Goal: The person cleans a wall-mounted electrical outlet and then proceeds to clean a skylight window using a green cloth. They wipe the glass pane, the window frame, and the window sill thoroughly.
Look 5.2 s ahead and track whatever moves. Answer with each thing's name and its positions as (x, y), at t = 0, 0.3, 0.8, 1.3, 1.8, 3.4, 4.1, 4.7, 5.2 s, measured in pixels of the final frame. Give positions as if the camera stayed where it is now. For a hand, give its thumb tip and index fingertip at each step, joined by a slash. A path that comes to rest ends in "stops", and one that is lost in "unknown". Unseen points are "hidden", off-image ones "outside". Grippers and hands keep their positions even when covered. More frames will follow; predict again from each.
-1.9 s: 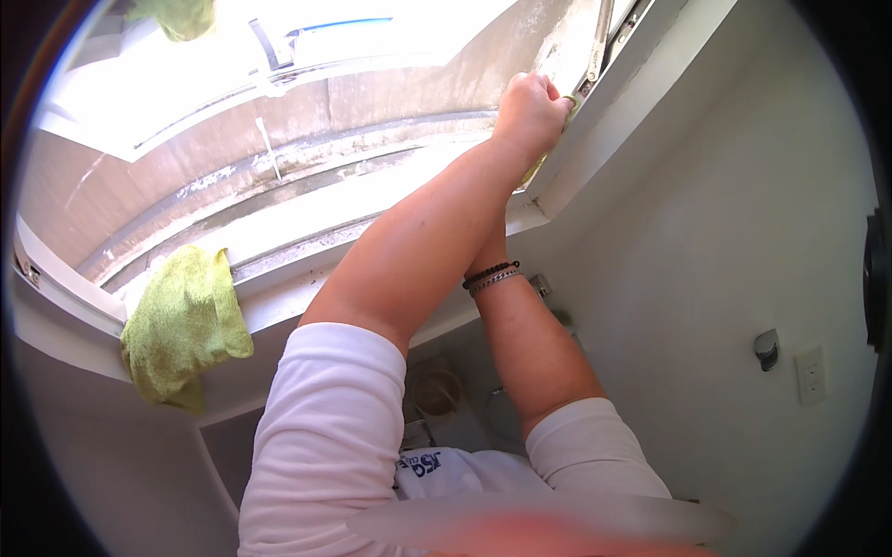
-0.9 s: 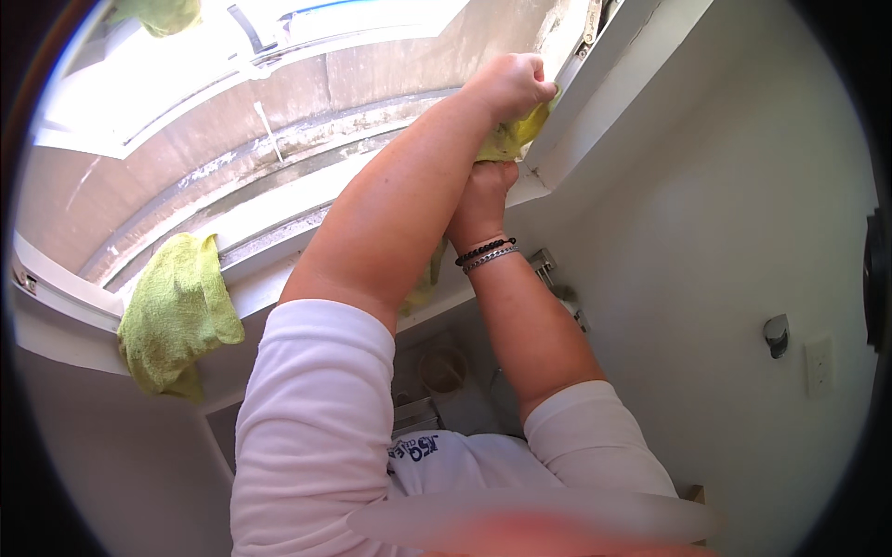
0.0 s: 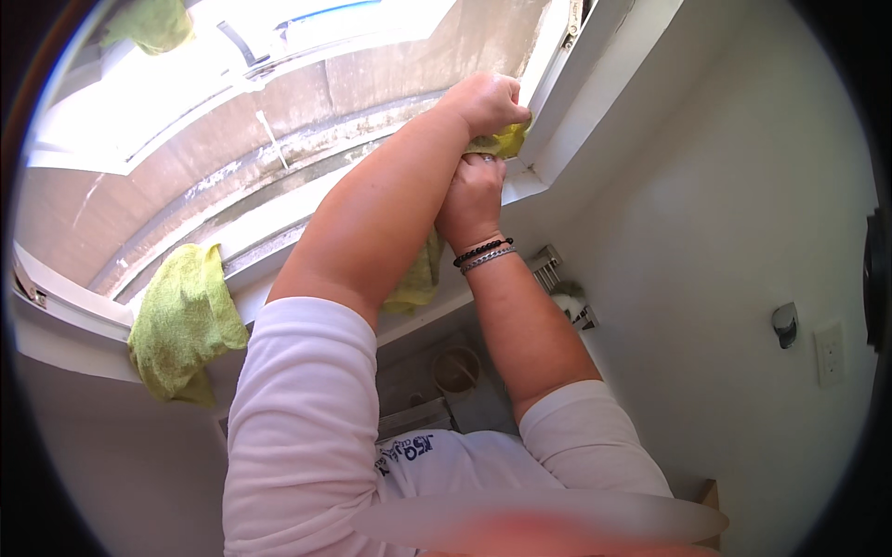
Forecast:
green cleaning cloth: (499, 142) (425, 279) (408, 207) (209, 264) (293, 368) (516, 171) (483, 187) (435, 196) (451, 198)
left hand: (519, 118)/(504, 115) (510, 142)/(498, 133) (452, 55)/(445, 65) (106, 336)/(118, 270) (274, 326)/(271, 291) (549, 107)/(553, 97) (523, 150)/(516, 132) (452, 129)/(442, 119) (509, 151)/(501, 138)
right hand: (427, 169)/(434, 165) (425, 172)/(438, 164) (434, 157)/(441, 161) (432, 153)/(437, 158) (420, 156)/(431, 156) (495, 174)/(482, 147) (490, 168)/(469, 147) (500, 158)/(454, 131) (472, 164)/(461, 130)

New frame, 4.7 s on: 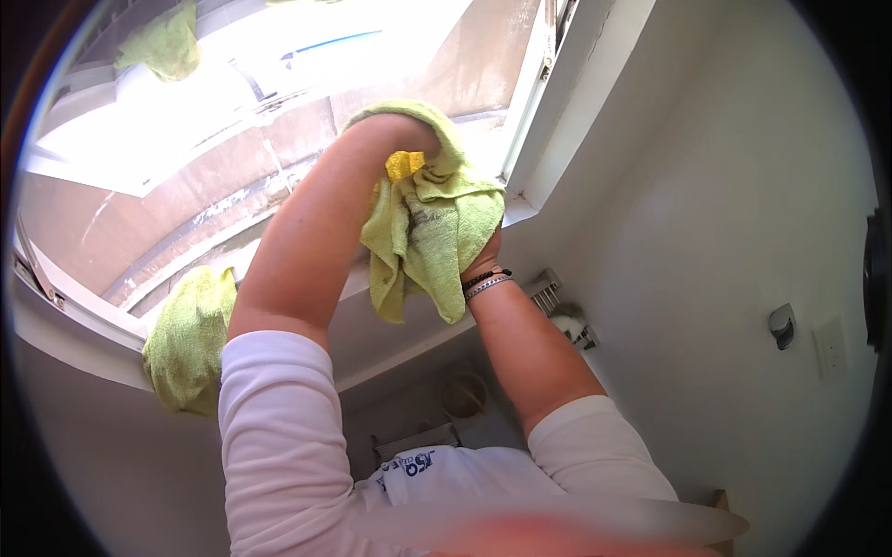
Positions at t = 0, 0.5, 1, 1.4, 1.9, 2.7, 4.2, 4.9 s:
green cleaning cloth: (432, 223) (448, 225) (446, 226) (446, 230) (448, 226) (467, 235) (404, 236) (414, 231)
left hand: (445, 160)/(437, 150) (500, 178)/(493, 166) (493, 176)/(483, 173) (502, 164)/(502, 153) (489, 173)/(485, 173) (506, 183)/(508, 170) (431, 192)/(425, 189) (454, 181)/(448, 178)
right hand: (491, 186)/(447, 162) (466, 192)/(454, 160) (441, 202)/(445, 169) (489, 191)/(454, 163) (492, 190)/(460, 163) (495, 196)/(464, 171) (407, 231)/(405, 202) (399, 226)/(411, 182)

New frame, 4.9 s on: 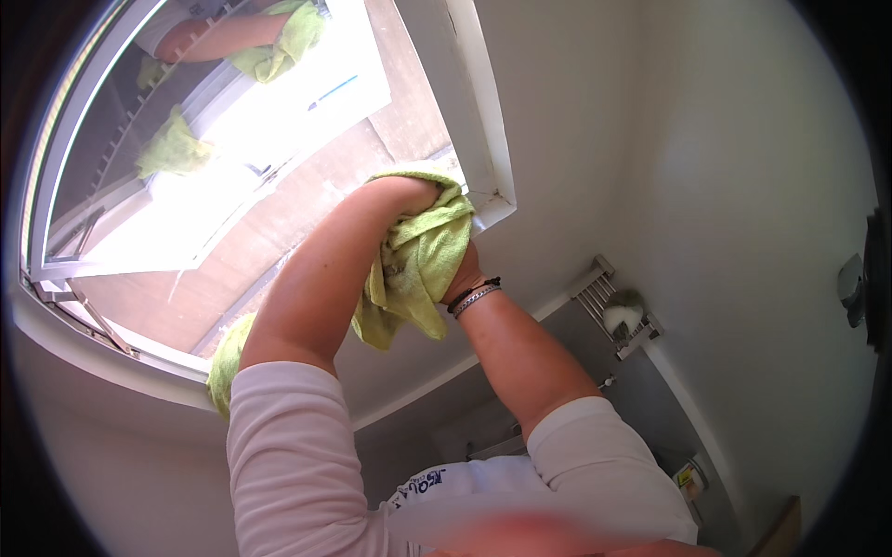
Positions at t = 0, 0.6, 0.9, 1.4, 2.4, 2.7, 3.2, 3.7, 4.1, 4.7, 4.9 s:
green cleaning cloth: (418, 253) (328, 295) (292, 319) (362, 407) (481, 254) (487, 264) (501, 276) (498, 284) (416, 305) (393, 323) (399, 299)
left hand: (442, 197)/(444, 193) (294, 265)/(296, 264) (235, 266)/(248, 260) (305, 368)/(311, 353) (323, 271)/(319, 244) (320, 277)/(317, 251) (325, 275)/(320, 261) (323, 278)/(319, 267) (326, 271)/(323, 259) (302, 264)/(305, 228) (297, 262)/(299, 226)
right hand: (392, 255)/(395, 211) (416, 247)/(421, 246) (415, 229)/(424, 224) (470, 380)/(459, 376) (467, 174)/(471, 172) (470, 176)/(478, 180) (493, 183)/(500, 186) (490, 183)/(478, 171) (409, 246)/(377, 223) (412, 255)/(394, 222) (366, 193)/(343, 109)

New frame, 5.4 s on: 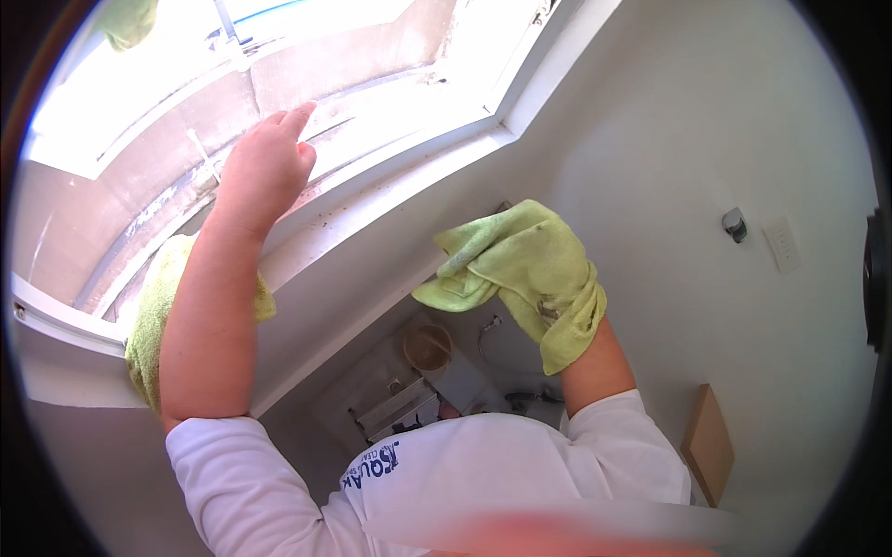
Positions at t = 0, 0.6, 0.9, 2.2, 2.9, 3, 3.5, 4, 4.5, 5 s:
green cleaning cloth: (530, 272) (511, 161) (486, 170) (395, 208) (337, 255) (337, 252) (548, 239) (538, 256) (469, 185) (444, 186)
left hand: (296, 143)/(305, 106) (298, 151)/(308, 117) (310, 146)/(321, 116) (278, 128)/(289, 80) (271, 102)/(279, 61) (266, 100)/(269, 64) (270, 99)/(270, 66) (276, 99)/(278, 70) (299, 100)/(302, 75) (282, 102)/(285, 74)
right hand: (495, 221)/(473, 195) (485, 138)/(484, 128) (443, 152)/(436, 143) (356, 241)/(340, 202) (303, 259)/(277, 225) (286, 251)/(265, 223) (513, 197)/(500, 201) (512, 220)/(501, 204) (416, 169)/(398, 157) (399, 163)/(375, 145)

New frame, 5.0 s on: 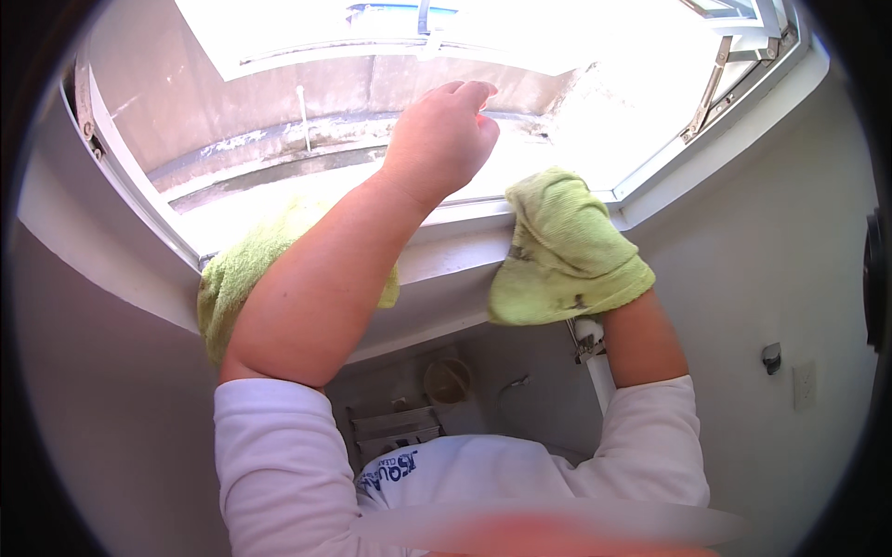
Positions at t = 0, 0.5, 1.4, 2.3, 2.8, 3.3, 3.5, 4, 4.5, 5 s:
green cleaning cloth: (569, 251) (570, 220) (457, 238) (644, 420) (555, 412) (479, 423) (488, 426) (477, 420) (370, 266) (456, 248)
left hand: (475, 116)/(482, 91) (489, 124)/(497, 102) (440, 61)/(445, 33) (504, 139)/(519, 120) (566, 435)/(566, 420) (370, 410)/(358, 396) (453, 422)/(441, 386) (440, 435)/(433, 420) (371, 200)/(355, 166) (524, 189)/(521, 182)
right hand: (538, 214)/(524, 191) (536, 217)/(530, 200) (400, 232)/(389, 187) (620, 413)/(623, 393) (510, 387)/(508, 377) (502, 402)/(492, 403) (519, 413)/(509, 415) (527, 313)/(522, 311) (530, 220)/(542, 192) (530, 223)/(544, 192)

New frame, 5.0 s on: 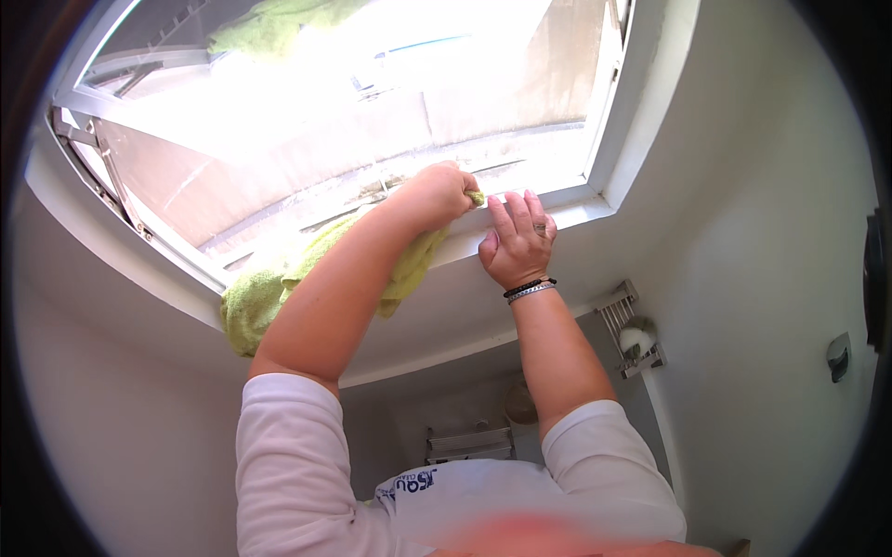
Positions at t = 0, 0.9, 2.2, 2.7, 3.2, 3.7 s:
green cleaning cloth: (411, 262) (512, 233) (541, 232) (430, 257) (296, 299) (428, 218)
left hand: (469, 198)/(473, 191) (554, 180)/(550, 167) (578, 176)/(577, 169) (483, 207)/(472, 190) (324, 252)/(311, 237) (410, 125)/(406, 126)
right hand: (495, 229)/(496, 196) (563, 191)/(573, 168) (577, 199)/(582, 176) (586, 197)/(588, 174) (583, 191)/(585, 172) (579, 192)/(585, 170)

